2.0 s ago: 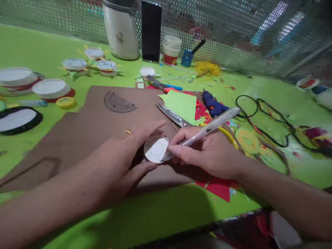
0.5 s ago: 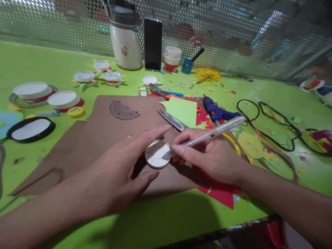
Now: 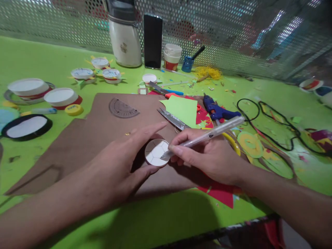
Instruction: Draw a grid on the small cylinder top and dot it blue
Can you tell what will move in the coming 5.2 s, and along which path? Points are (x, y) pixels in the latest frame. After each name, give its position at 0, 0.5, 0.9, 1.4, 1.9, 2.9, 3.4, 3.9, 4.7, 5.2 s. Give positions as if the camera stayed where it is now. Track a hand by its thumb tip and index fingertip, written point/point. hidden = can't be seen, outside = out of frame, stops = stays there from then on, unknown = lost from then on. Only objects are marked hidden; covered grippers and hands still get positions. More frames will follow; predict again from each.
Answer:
clear silver pen: (203, 138) (202, 138) (202, 138) (202, 138) (202, 137) (202, 140) (201, 139) (204, 129) (203, 136) (203, 138)
left hand: (162, 161)/(169, 130) (161, 158)/(168, 127) (161, 159)/(169, 125) (160, 160)/(170, 125) (160, 161)/(169, 127) (161, 160)/(169, 126) (162, 161)/(168, 128) (154, 163)/(170, 130) (163, 162)/(170, 131) (162, 161)/(170, 133)
right hand: (168, 151)/(170, 155) (167, 151)/(169, 156) (168, 152)/(170, 156) (168, 152)/(170, 156) (168, 152)/(170, 156) (169, 157)/(171, 160) (167, 157)/(169, 159) (168, 141)/(176, 142) (168, 151)/(172, 153) (169, 154)/(172, 156)

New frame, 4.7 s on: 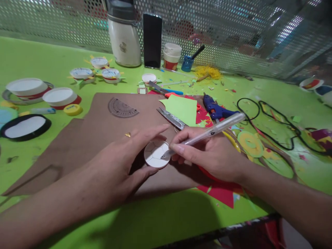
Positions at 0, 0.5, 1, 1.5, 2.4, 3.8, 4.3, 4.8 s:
clear silver pen: (203, 136) (203, 137) (203, 137) (203, 136) (202, 138) (210, 124) (204, 134) (200, 135)
small white-topped cylinder with grid lines: (158, 154) (157, 154) (158, 154) (157, 154) (158, 154) (156, 151) (154, 147) (153, 144)
left hand: (162, 162)/(169, 131) (162, 161)/(170, 132) (163, 161)/(170, 133) (162, 161)/(170, 132) (161, 161)/(171, 131) (158, 159)/(161, 122) (155, 160)/(155, 112) (158, 155)/(153, 108)
right hand: (167, 150)/(172, 152) (169, 154)/(171, 156) (168, 153)/(170, 156) (169, 150)/(172, 155) (170, 156)/(172, 158) (179, 125)/(178, 134) (181, 129)/(172, 128) (180, 130)/(170, 127)

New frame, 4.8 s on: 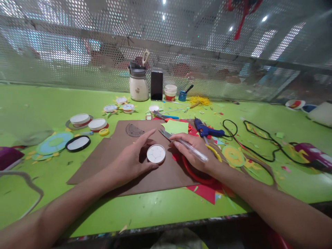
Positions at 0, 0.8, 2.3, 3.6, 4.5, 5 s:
clear silver pen: (189, 147) (189, 146) (190, 142) (183, 140) (205, 126) (201, 128)
left hand: (159, 162)/(157, 130) (156, 164)/(155, 130) (158, 171)/(158, 134) (158, 165)/(156, 135) (157, 167)/(158, 136) (158, 167)/(158, 139)
right hand: (174, 144)/(168, 142) (179, 140)/(173, 133) (183, 134)/(175, 122) (188, 137)/(172, 129) (191, 121)/(192, 121) (185, 126)/(179, 128)

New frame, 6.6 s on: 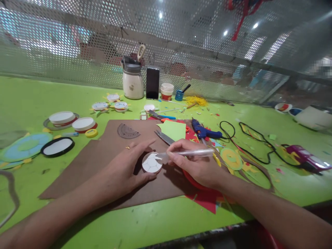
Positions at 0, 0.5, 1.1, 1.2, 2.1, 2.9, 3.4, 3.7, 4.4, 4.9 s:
clear silver pen: (186, 154) (200, 138) (196, 144) (197, 144) (191, 150) (191, 150) (190, 152) (188, 152) (184, 156) (184, 157)
right hand: (167, 156)/(168, 159) (180, 135)/(180, 141) (176, 143)/(173, 142) (175, 144)/(176, 148) (168, 152)/(171, 157) (168, 153)/(171, 157) (166, 153)/(170, 159) (166, 152)/(167, 159) (163, 157)/(161, 159) (162, 159)/(160, 160)

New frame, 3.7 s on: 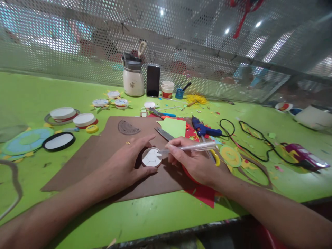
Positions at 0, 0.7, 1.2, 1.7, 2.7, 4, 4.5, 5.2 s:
clear silver pen: (187, 148) (184, 152) (183, 152) (183, 152) (183, 152) (200, 133) (188, 140) (193, 138)
right hand: (165, 147)/(166, 154) (162, 153)/(160, 155) (161, 155)/(160, 156) (162, 155)/(161, 156) (162, 156)/(160, 157) (181, 129)/(178, 129) (173, 139)/(168, 139) (174, 137)/(170, 134)

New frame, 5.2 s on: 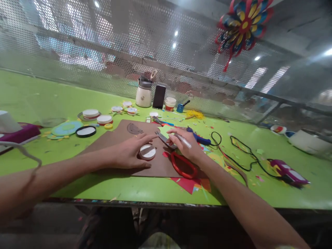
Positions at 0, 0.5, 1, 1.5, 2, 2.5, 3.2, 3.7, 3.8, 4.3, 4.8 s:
clear silver pen: (182, 140) (198, 119) (190, 132) (179, 154) (182, 149) (190, 134) (194, 131) (190, 139) (190, 138) (201, 130) (201, 130)
right hand: (168, 137)/(166, 136) (182, 116)/(179, 115) (178, 129)/(176, 128) (167, 154)/(165, 151) (168, 144)/(164, 144) (172, 132)/(169, 136) (173, 131)/(175, 138) (174, 133)/(172, 132) (175, 133)/(173, 132) (186, 124)/(186, 122) (186, 123)/(184, 123)

